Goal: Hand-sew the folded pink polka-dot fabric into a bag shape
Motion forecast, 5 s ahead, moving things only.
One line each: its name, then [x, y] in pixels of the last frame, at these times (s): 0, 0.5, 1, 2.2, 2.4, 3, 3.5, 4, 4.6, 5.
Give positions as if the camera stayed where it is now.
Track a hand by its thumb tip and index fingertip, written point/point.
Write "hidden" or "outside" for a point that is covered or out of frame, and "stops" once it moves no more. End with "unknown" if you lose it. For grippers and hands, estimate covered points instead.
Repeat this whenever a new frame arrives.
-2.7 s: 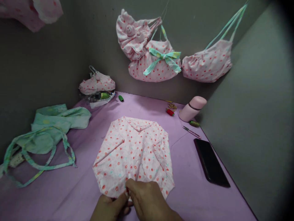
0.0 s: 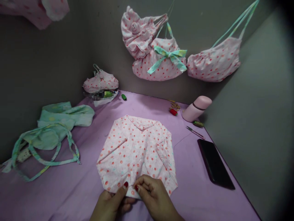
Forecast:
sewing needle with thread: [133, 186] [132, 185] [132, 185] [156, 160] [149, 164] [130, 182] [128, 186] stops
left hand: [131, 182]/[132, 186] [131, 183]/[132, 187] [130, 184]/[133, 187] [132, 184]/[132, 186] [128, 181]/[128, 182] [121, 178]/[122, 181] [120, 179]/[121, 181] [122, 178]/[123, 184] [123, 179]/[125, 185] unknown
right hand: [137, 186]/[134, 192] [136, 186]/[133, 190] [136, 185]/[133, 188] [158, 157]/[156, 162] [151, 161]/[150, 164] [133, 182]/[131, 189] [135, 188]/[127, 191] [136, 187]/[130, 196] [133, 187]/[131, 194] [133, 187]/[130, 194]

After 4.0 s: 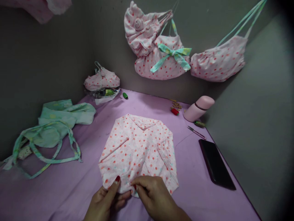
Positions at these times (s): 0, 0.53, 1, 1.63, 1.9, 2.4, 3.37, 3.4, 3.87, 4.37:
sewing needle with thread: [130, 185] [130, 185] [131, 187] [127, 185] [131, 180] [139, 170] [155, 169] [156, 169] [131, 180] [129, 183]
right hand: [138, 186]/[131, 195] [135, 186]/[133, 193] [135, 187]/[132, 193] [130, 188]/[126, 185] [129, 188]/[126, 187] [141, 167]/[139, 175] [157, 169]/[155, 173] [157, 168]/[155, 173] [135, 180]/[133, 188] [134, 184]/[131, 189]

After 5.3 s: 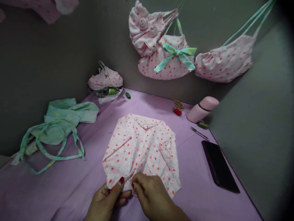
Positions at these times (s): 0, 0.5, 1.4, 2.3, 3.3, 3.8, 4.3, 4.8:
left hand: [128, 177]/[127, 185] [127, 177]/[127, 184] [128, 179]/[128, 185] [130, 178]/[128, 193] [123, 179]/[123, 184] [123, 179]/[123, 182] [124, 180]/[124, 186] [124, 179]/[124, 186]
right hand: [136, 185]/[133, 191] [134, 185]/[132, 191] [134, 189]/[129, 183] [133, 177]/[126, 183] [133, 182]/[125, 185] [132, 186]/[122, 188] [129, 183]/[125, 189] [130, 183]/[125, 188]

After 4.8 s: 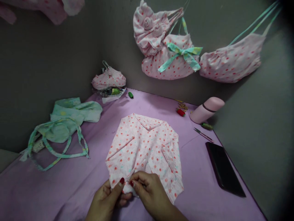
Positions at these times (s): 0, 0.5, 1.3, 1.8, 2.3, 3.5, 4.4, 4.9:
sewing needle with thread: [129, 182] [127, 181] [139, 171] [147, 165] [125, 182] [124, 181] [126, 179] [152, 166]
left hand: [127, 178]/[127, 185] [127, 178]/[127, 185] [129, 180]/[127, 193] [128, 180]/[127, 187] [123, 177]/[123, 182] [123, 178]/[123, 179] [124, 179]/[124, 181] unknown
right hand: [133, 183]/[128, 188] [132, 181]/[128, 187] [127, 187]/[122, 191] [148, 165]/[146, 169] [130, 184]/[122, 187] [130, 181]/[126, 187] [131, 186]/[124, 178] [160, 172]/[153, 169]

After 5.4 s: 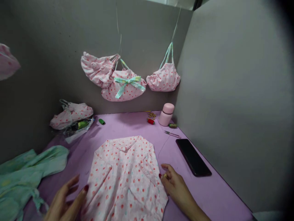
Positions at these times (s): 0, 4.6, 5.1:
right hand: [161, 174]/[160, 169] outside [163, 190]/[163, 194]

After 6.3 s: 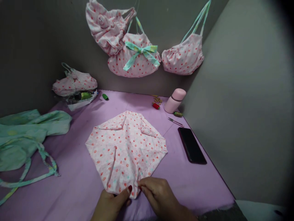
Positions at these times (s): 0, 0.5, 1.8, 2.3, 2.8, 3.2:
sewing needle with thread: [138, 186] [137, 186] [134, 187] [136, 183] [147, 170] [134, 190]
left hand: [134, 185]/[131, 188] [133, 183]/[132, 183] [133, 185]/[135, 186] [133, 185]/[132, 190] [133, 185]/[131, 186] [128, 183]/[127, 187]
right hand: [143, 186]/[136, 190] [141, 186]/[137, 192] [136, 189]/[132, 186] [142, 183]/[136, 190] [148, 171]/[146, 172] [140, 191]/[131, 193]

